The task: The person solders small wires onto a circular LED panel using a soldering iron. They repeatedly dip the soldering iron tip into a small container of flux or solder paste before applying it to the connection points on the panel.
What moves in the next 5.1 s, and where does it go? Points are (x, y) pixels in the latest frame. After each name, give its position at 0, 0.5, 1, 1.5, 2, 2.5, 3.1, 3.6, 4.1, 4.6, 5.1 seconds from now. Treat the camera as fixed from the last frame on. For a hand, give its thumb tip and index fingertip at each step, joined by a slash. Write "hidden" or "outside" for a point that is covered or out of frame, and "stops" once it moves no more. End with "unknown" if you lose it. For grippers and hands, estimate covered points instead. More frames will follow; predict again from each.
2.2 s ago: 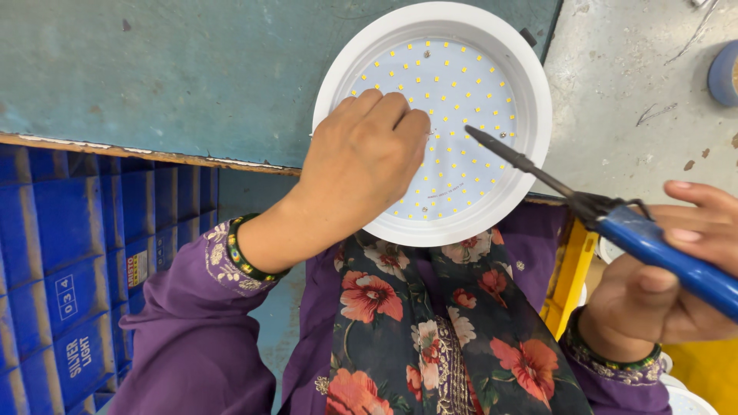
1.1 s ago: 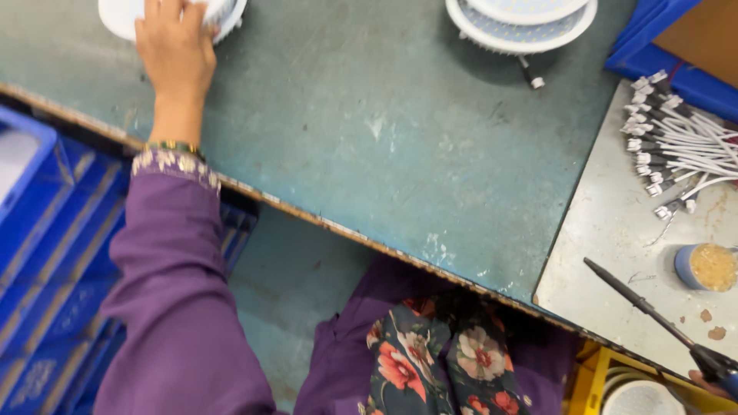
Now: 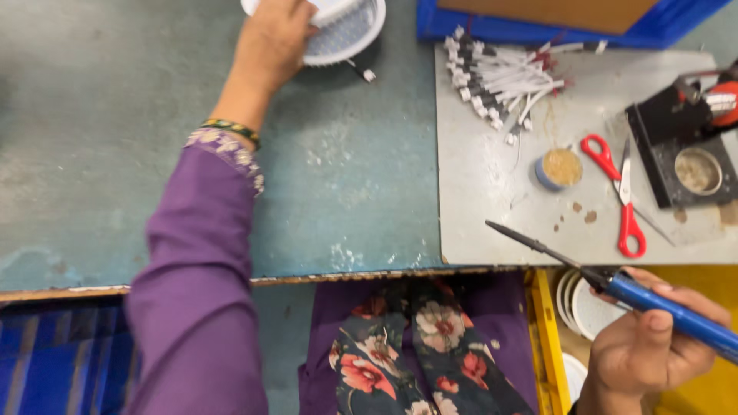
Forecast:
blue-handled soldering iron: (611, 282) (624, 254) (624, 268) (631, 276) (630, 279) (627, 270) (607, 270) (522, 268) (444, 264) (429, 270) (430, 273)
round white LED panel: (309, 5) (339, 238) (338, 213) (341, 214) (337, 219) (328, 230) (340, 238) stops
left hand: (314, 35)/(312, 23) (306, 309)/(324, 295) (322, 226)/(318, 222) (340, 223)/(331, 223) (345, 231)/(337, 226) (335, 242)/(328, 237) (342, 250)/(337, 245) stops
right hand: (656, 315)/(662, 303) (670, 300)/(621, 273) (670, 329)/(615, 289) (690, 336)/(628, 295) (677, 339)/(619, 302) (687, 333)/(628, 295) (679, 341)/(614, 287) (570, 310)/(562, 269) (471, 287)/(485, 259) (449, 294)/(468, 267) (448, 300)/(471, 275)

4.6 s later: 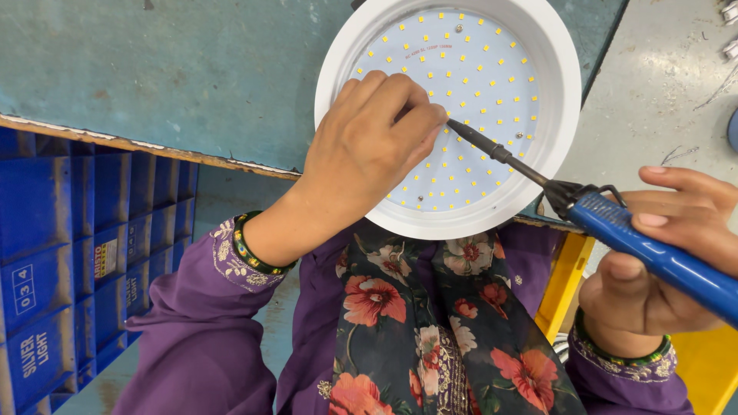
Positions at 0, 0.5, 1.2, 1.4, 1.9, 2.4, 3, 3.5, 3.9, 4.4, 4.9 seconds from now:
blue-handled soldering iron: (574, 203) (575, 209) (564, 204) (592, 217) (656, 230) outside outside outside outside outside (674, 233)
round white LED panel: (447, 111) (447, 111) (447, 111) (447, 111) (447, 111) (432, 98) (487, 104) (482, 111) stops
left hand: (432, 130)/(438, 116) (432, 130)/(438, 119) (432, 133)/(434, 121) (433, 128)/(434, 121) (441, 129)/(445, 115) (381, 208)/(374, 196) (454, 112)/(458, 91) (458, 119)/(449, 109) (462, 135)/(474, 110) (461, 117)/(468, 108) (460, 123)/(470, 114)
right hand: (612, 259)/(645, 220) (608, 268)/(645, 234) (594, 260)/(627, 238) (623, 274)/(641, 246) (727, 308)/(717, 259) outside outside outside outside/(737, 269) outside/(731, 271) outside

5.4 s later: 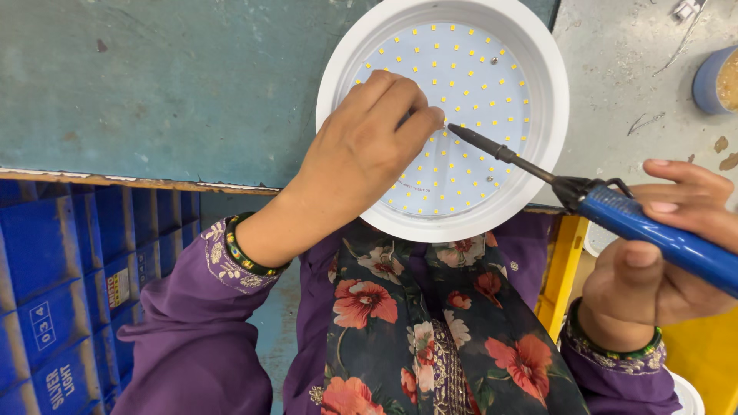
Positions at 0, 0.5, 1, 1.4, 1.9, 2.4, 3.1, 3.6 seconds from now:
blue-handled soldering iron: (582, 197) (571, 197) (631, 216) (687, 227) (596, 181) (595, 178) (660, 183) (583, 177)
left hand: (417, 133)/(433, 115) (416, 133)/(431, 115) (416, 133)/(432, 115) (415, 133)/(428, 118) (433, 132)/(425, 119) stops
right hand: (637, 250)/(661, 215) (613, 251)/(642, 215) (703, 283)/(711, 237) outside/(734, 242) (666, 225)/(686, 183) (664, 218)/(679, 186) (736, 245)/(729, 196) (641, 217)/(664, 184)

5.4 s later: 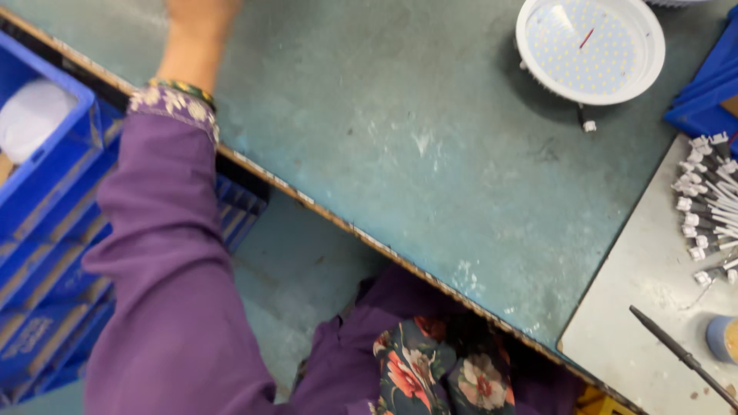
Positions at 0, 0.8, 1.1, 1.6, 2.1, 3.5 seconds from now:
blue-handled soldering iron: (724, 392) outside outside outside outside outside
round white LED panel: (590, 44) (590, 44) (622, 8) (543, 218) (520, 226) (555, 235)
right hand: outside/(726, 378) outside outside outside outside outside

